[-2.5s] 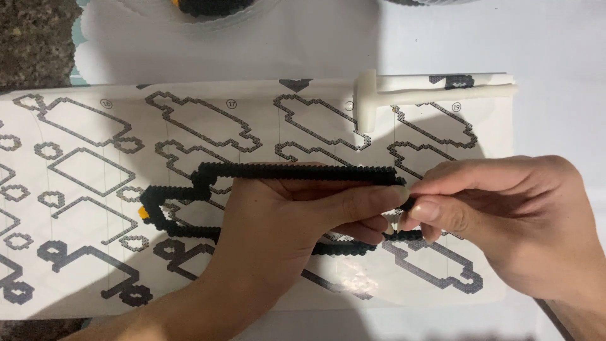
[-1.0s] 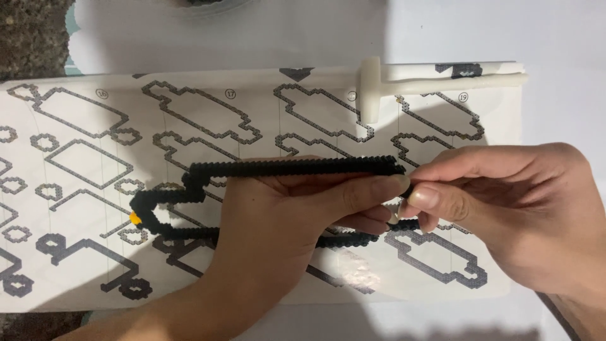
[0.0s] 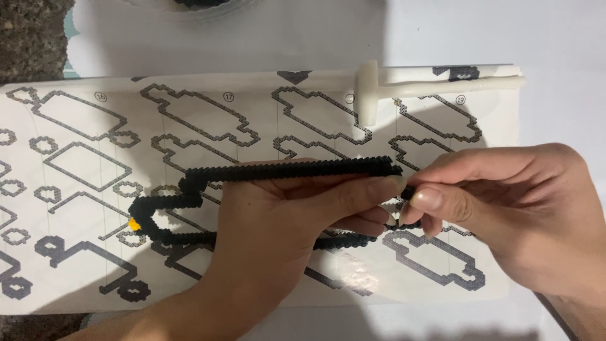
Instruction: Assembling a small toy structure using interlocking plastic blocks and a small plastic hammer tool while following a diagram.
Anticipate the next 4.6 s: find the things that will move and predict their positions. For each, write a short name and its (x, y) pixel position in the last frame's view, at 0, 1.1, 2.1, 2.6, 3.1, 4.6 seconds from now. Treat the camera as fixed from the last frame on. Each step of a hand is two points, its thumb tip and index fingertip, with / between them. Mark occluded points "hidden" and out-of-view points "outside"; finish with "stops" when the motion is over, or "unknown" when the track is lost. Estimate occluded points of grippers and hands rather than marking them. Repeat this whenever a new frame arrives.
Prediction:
black block frame with yellow tip: (282, 170) (280, 173) (275, 176) (276, 176) (295, 151) (347, 156)
small white plastic hammer: (424, 89) (424, 89) (424, 89) (424, 89) (424, 89) (459, 164)
small black block: (407, 193) (404, 191) (393, 187) (391, 188) (408, 179) (409, 211)
left hand: (390, 185)/(390, 181) (385, 185)/(383, 175) (380, 177)/(379, 168) (379, 177)/(377, 173) (390, 180)/(386, 167) (344, 126)/(353, 60)
right hand: (416, 199)/(409, 192) (410, 198)/(406, 197) (402, 191)/(395, 182) (398, 191)/(392, 179) (421, 190)/(414, 185) (516, 81)/(523, 143)

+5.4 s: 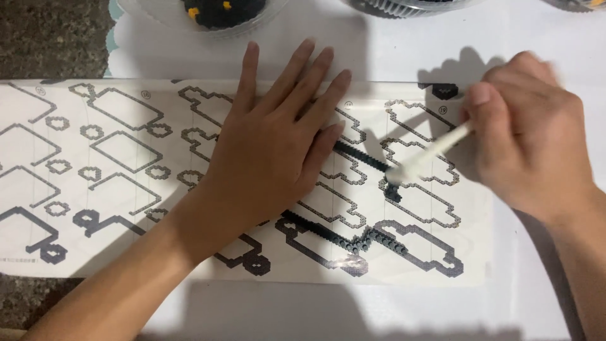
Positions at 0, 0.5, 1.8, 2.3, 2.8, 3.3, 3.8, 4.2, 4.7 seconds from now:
black block frame with yellow tip: (343, 149) (344, 149) (359, 201) (358, 211) (361, 206) (366, 199) (346, 170) (339, 180) (322, 189)
small white plastic hammer: (431, 153) (449, 165) (435, 74) stops
small black block: (393, 194) (391, 191) (428, 215) (427, 223) (429, 216) (430, 211) (423, 205) (411, 221) hidden
left hand: (341, 125)/(349, 75) (342, 125)/(349, 74) (386, 180)/(388, 185) (386, 191)/(391, 193) (388, 194)/(388, 190) (394, 188)/(398, 178) (412, 247)/(405, 235) (393, 226)/(405, 244) (401, 232)/(395, 260)
right hand: (484, 85)/(469, 129) (478, 105)/(462, 133) (427, 181)/(448, 196) (418, 186)/(425, 199) (427, 218)/(424, 202) (418, 209)/(422, 203) (417, 193)/(415, 193) (412, 199)/(423, 205) (417, 203)/(412, 210)

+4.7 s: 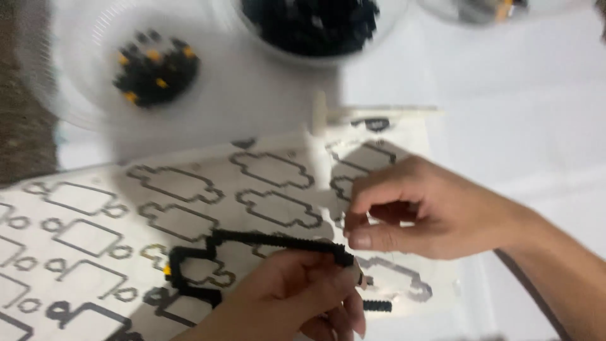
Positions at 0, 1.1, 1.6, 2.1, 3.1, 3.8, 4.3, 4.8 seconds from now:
black block frame with yellow tip: (275, 241) (282, 242) (298, 259) (289, 252) (258, 232) (275, 226) (280, 212) (289, 211)
short black block strip: hidden hidden hidden (413, 52) (409, 120) (430, 137) (378, 154) (363, 179)
left hand: (354, 271)/(355, 299) (367, 284)/(383, 271) (422, 292)/(436, 295) (380, 293)/(391, 297) (355, 267)/(362, 268) (370, 262)/(381, 253) (385, 222)/(397, 223) (408, 204)/(422, 209)
right hand: (353, 247)/(355, 251) outside unknown

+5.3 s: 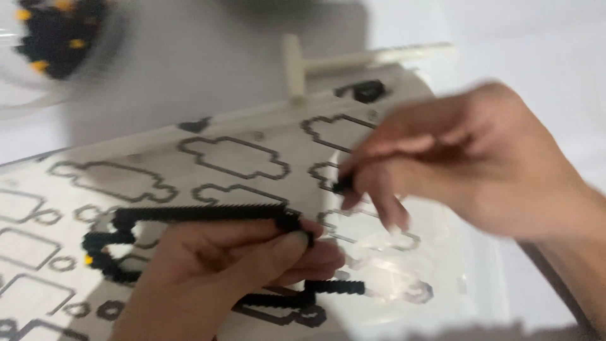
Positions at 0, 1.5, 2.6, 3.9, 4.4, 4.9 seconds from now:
black block frame with yellow tip: (205, 212) (174, 199) (174, 203) (171, 213) (174, 216) (175, 209)
short black block strip: (343, 184) (311, 210) (315, 211) (303, 212) (295, 214) (292, 212)
left hand: (406, 157)/(436, 164) (263, 221)/(299, 214) (264, 224)/(295, 215) (282, 220)/(297, 228) (286, 220)/(297, 236) (277, 215)/(305, 218)
right hand: (371, 139)/(356, 134) (335, 203)/(324, 207) (339, 206)/(324, 202) (316, 211)/(309, 213) (306, 216)/(302, 223) (314, 216)/(304, 215)

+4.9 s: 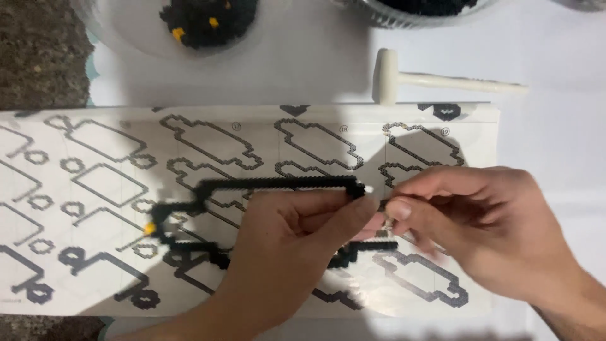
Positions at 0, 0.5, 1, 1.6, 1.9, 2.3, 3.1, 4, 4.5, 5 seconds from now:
black block frame with yellow tip: (275, 183) (315, 160) (312, 159) (307, 159) (304, 160) (319, 156) (342, 150) (293, 197) (317, 216) (355, 233)
small white plastic hammer: (437, 81) (437, 83) (515, 74) (494, 158) (484, 150) (537, 112) (474, 77) stops
short black block strip: (383, 204) (407, 181) (407, 180) (408, 179) (408, 180) (411, 174) (446, 172) (394, 225) (414, 243) (450, 298)
left hand: (370, 203)/(383, 213) (363, 184)/(357, 153) (334, 164)/(331, 163) (337, 163)/(338, 157) (335, 164)/(340, 156) (339, 164)/(341, 146) (391, 235)/(378, 217) (380, 242)/(403, 229) (421, 221)/(434, 252) (482, 234)/(471, 225)
right hand: (398, 211)/(383, 211) (474, 124)/(474, 97) (586, 83)/(545, 101) (544, 96)/(527, 149) (556, 81)/(535, 140) (603, 64)/(541, 111) (425, 186)/(426, 166) (510, 181)/(443, 189) (524, 124)/(446, 166) (479, 135)/(436, 168)

